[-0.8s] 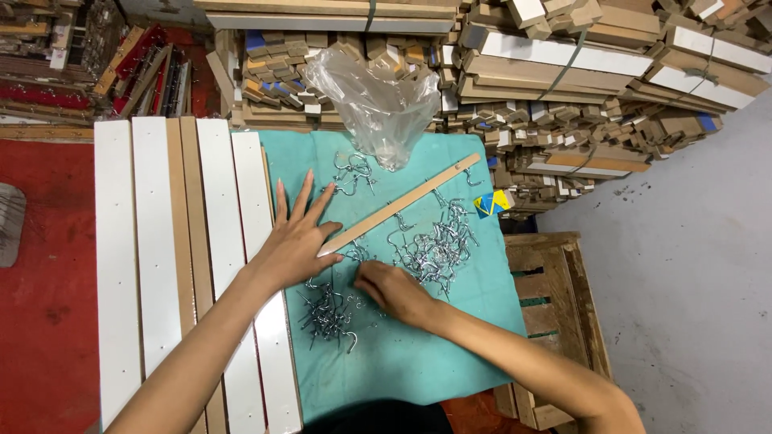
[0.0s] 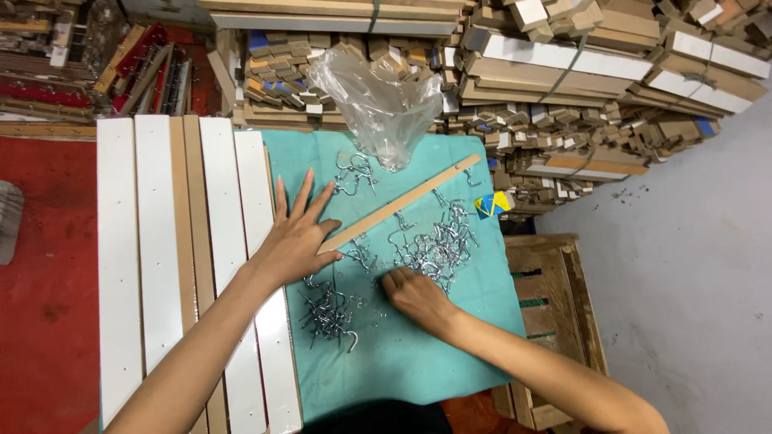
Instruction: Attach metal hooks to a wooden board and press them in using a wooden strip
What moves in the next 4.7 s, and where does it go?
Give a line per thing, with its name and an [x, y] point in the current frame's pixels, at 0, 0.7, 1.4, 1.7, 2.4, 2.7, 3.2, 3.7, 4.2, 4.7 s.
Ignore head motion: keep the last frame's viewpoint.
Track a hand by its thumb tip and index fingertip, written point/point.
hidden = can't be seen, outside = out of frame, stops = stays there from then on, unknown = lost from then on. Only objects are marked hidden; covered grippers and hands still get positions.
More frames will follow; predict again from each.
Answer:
left hand: [342, 259]/[340, 227] [339, 263]/[338, 235] [339, 263]/[338, 231] [339, 262]/[334, 232] [338, 262]/[331, 242] [336, 259]/[326, 247] [324, 262]/[318, 244] [327, 265]/[322, 249] [327, 266]/[322, 250] [338, 246]/[337, 234]
right hand: [396, 285]/[394, 287] [383, 284]/[379, 283] [384, 279]/[376, 279] [351, 248]/[340, 245] [337, 244]/[344, 246] [337, 248]/[339, 247] [333, 243]/[334, 243] [336, 251]/[340, 242] [342, 249]/[342, 246] [344, 248]/[347, 248]

